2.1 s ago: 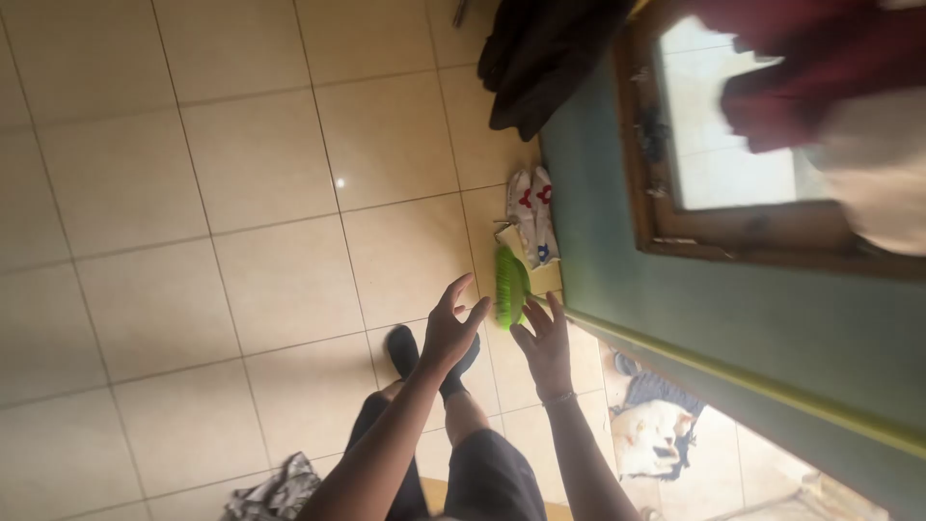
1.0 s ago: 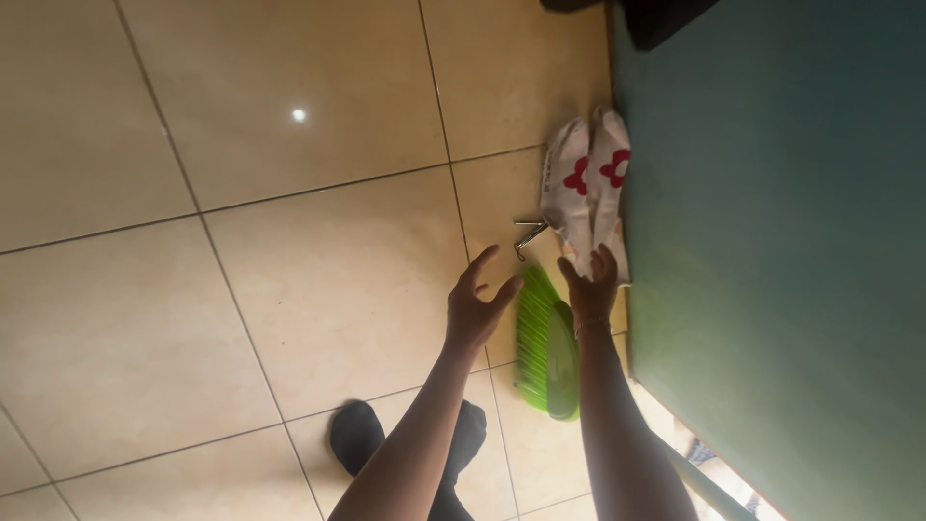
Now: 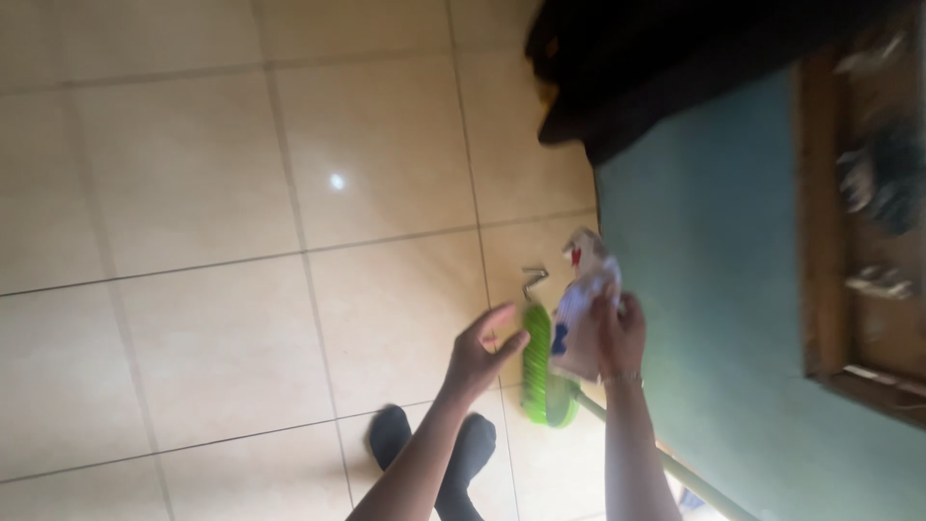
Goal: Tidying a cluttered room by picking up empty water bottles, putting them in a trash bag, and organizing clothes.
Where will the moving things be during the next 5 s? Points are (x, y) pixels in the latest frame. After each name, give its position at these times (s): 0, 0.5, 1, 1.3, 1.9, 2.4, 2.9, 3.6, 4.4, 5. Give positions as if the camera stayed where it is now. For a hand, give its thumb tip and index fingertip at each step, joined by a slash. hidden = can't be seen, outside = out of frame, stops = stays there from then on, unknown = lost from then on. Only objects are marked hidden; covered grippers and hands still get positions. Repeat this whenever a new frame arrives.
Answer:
pair of white flower-patterned socks: (584, 301) (396, 441) outside hidden hidden hidden hidden hidden hidden hidden
left hand: (530, 333)/(514, 306) (370, 500)/(352, 422) unknown
right hand: (610, 303)/(602, 301) (437, 409)/(442, 386) outside unknown

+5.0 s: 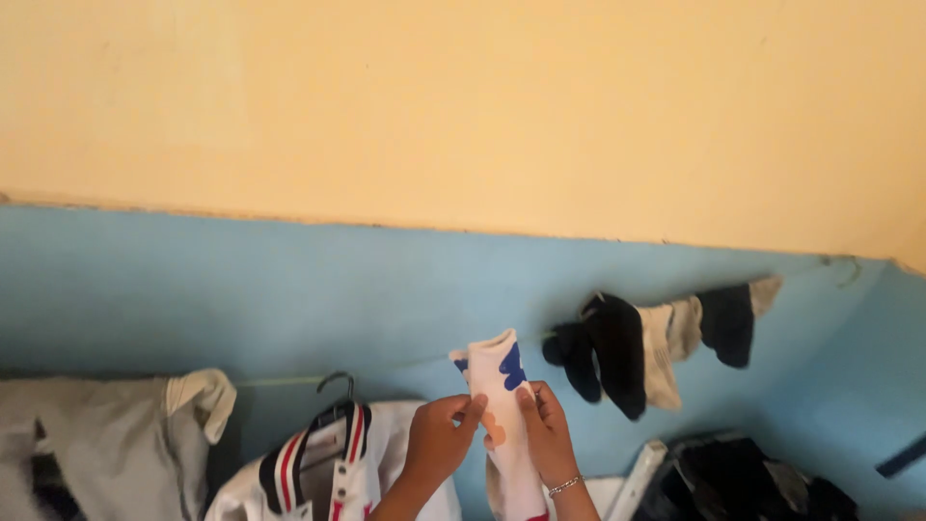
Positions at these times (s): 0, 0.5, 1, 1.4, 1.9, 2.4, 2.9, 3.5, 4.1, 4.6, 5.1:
pair of white flower-patterned socks: (502, 417) (503, 350) (507, 329) (499, 343) (501, 407) (502, 409) (487, 384) (502, 376) stops
white Bulls varsity jacket on a hanger: (336, 475) (336, 475) (336, 475) (336, 475) (336, 475) (336, 475) (336, 475) (348, 505) outside (332, 509) (324, 500)
left hand: (480, 401)/(472, 427) (476, 311)/(461, 333) (469, 301)/(467, 317) (466, 331)/(464, 318) (507, 359)/(486, 364) (506, 373)/(501, 362) (488, 362)/(484, 338) (398, 405)/(390, 395) (276, 473)/(270, 454) (302, 423)/(302, 420) (275, 416)/(278, 410)
right hand: (523, 393)/(512, 397) (531, 310)/(532, 318) (552, 305)/(558, 300) (527, 328)/(523, 311) (513, 347)/(517, 355) (506, 343)/(513, 358) (500, 356)/(500, 339) (440, 405)/(435, 393) (357, 425)/(364, 395) (342, 410)/(350, 409) (354, 412)/(351, 406)

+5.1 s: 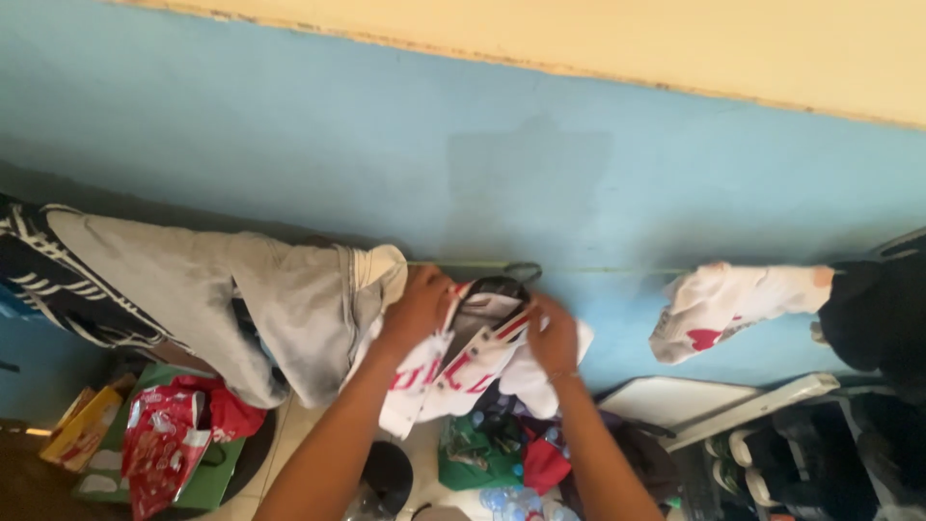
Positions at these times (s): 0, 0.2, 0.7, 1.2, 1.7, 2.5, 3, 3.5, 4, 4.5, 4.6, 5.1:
dark brown backpack: (637, 460) (637, 460) (637, 460) (637, 460) (637, 460) (637, 460) (637, 460) (637, 460) (637, 460) (651, 482) (649, 476) (648, 461)
left hand: (450, 298)/(450, 290) (451, 292)/(446, 286) (465, 315)/(464, 298) (558, 407)/(531, 341) outside/(614, 460) outside outside outside outside (640, 473)/(629, 476) (638, 463)/(627, 466) (627, 425)/(625, 423)
right hand: (534, 309)/(530, 302) (532, 307)/(531, 291) (544, 317)/(549, 293) (570, 373)/(581, 348) (633, 506)/(646, 468) outside outside outside outside outside/(654, 502) outside/(654, 504) (653, 506)/(657, 501)

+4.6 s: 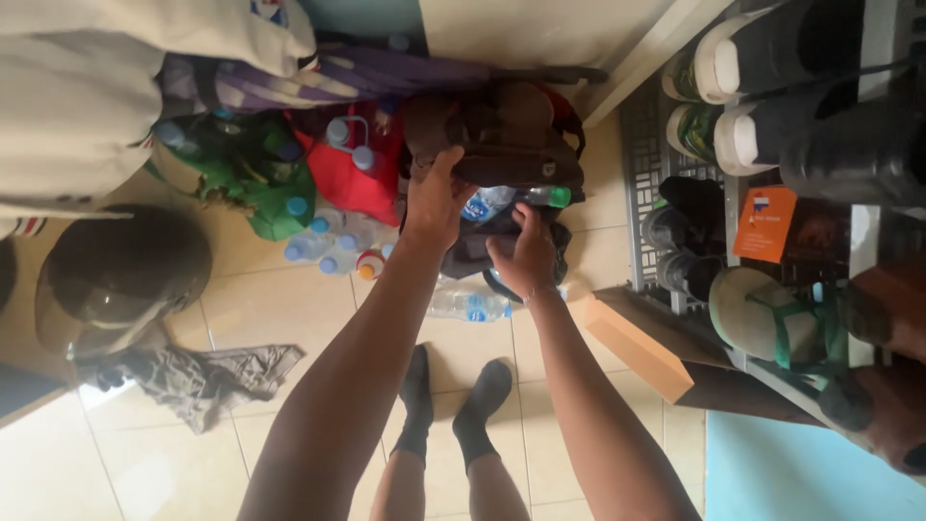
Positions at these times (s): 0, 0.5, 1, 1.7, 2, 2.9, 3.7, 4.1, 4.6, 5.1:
dark brown backpack: (492, 162) (505, 132) (498, 149) (489, 162) (495, 161) (487, 171) (487, 171) (487, 171) (487, 171) (496, 172)
Frestea bottle with red label and orange cap: (370, 265) (370, 265) (370, 265) (370, 265) (370, 265) (370, 265) (370, 265) (370, 265) (358, 264) (361, 291)
left hand: (456, 142)/(454, 153) (460, 62)/(462, 61) (494, 152)/(481, 114) (516, 166)/(450, 171) (516, 134)/(482, 147) (420, 293)/(410, 271) (344, 327)/(327, 312) (365, 304)/(346, 272) (359, 275)/(348, 263) (335, 307)/(320, 298)
right hand: (489, 245)/(516, 207) (502, 217)/(506, 208) (502, 218)/(514, 186) (485, 233)/(520, 194) (457, 231)/(510, 191) (450, 299)/(454, 280) (346, 331)/(358, 300) (357, 314)/(369, 289) (410, 281)/(409, 266) (469, 279)/(482, 259)

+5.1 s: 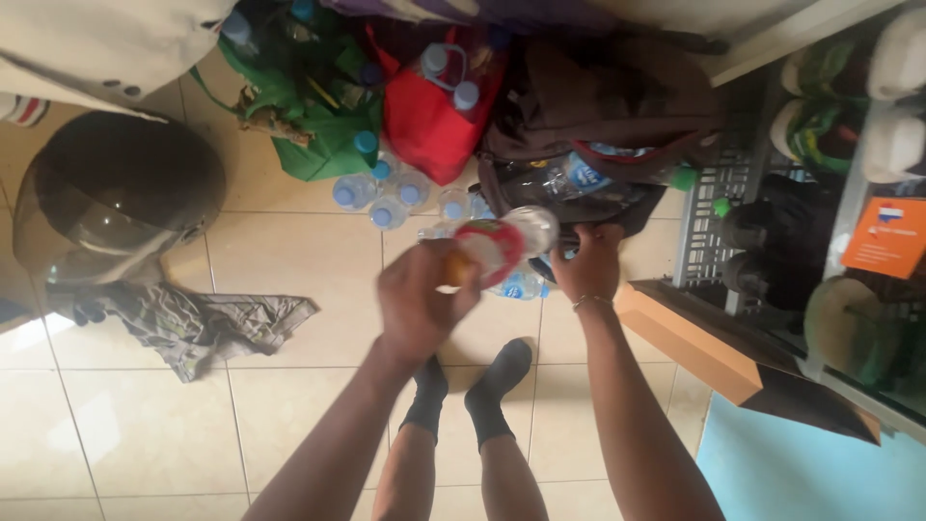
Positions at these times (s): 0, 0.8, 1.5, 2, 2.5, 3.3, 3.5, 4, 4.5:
dark brown backpack: (596, 137) (584, 146) (578, 141) (581, 165) stops
Frestea bottle with red label and orange cap: (495, 249) (625, 200) (644, 200) (637, 209) stops
clear water bottle with pale label and blue cap: (437, 233) (437, 233) (437, 233) (437, 233) (437, 233) (444, 248) (435, 249) (418, 216) (419, 221)
clear water bottle with blue label and blue cap: (515, 287) (515, 287) (515, 287) (515, 287) (515, 287) (500, 283) (490, 284) (487, 280) (484, 288)
left hand: (481, 265)/(463, 252) (665, 223)/(666, 192) (662, 229)/(687, 189) (463, 263)/(457, 252) (451, 312)/(450, 297) (464, 243)/(465, 232) (446, 268)/(428, 234) (429, 231)/(399, 208) (453, 293)/(430, 268)
right hand: (557, 252)/(574, 231) (581, 258)/(580, 251) (617, 243)/(610, 238) (538, 268)/(539, 265) (502, 301)/(509, 298) (480, 299)/(487, 265) (491, 294)/(495, 275) (489, 314)/(510, 284) (486, 317)/(507, 305)

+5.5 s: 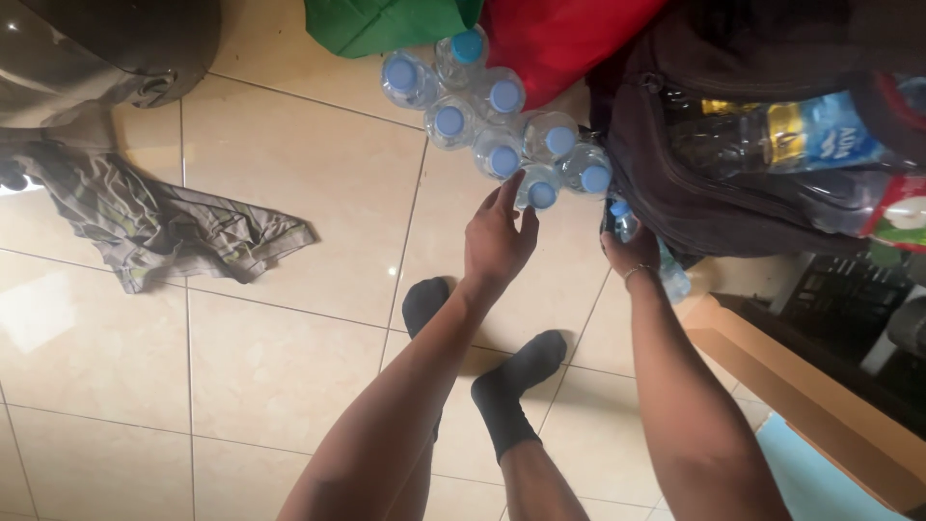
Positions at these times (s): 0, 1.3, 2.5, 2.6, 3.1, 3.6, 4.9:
bluish clear water bottle with blue cap: (648, 253) (579, 243) (567, 211) (564, 211) (569, 224) stops
black plastic trash bag: (626, 248) (626, 248) (626, 248) (626, 248) (603, 257) (588, 272) (577, 272)
left hand: (527, 213)/(522, 169) (537, 258)/(518, 206) (535, 273)/(522, 237) (539, 274)/(526, 238) (571, 274)/(568, 261) (612, 255)/(589, 247) (643, 224)/(622, 219)
right hand: (604, 235)/(631, 216) (596, 283)/(618, 261) (568, 224)/(587, 211) (569, 220)/(589, 213) (628, 263)/(621, 258) (634, 275)/(643, 285) (671, 324)/(668, 327)

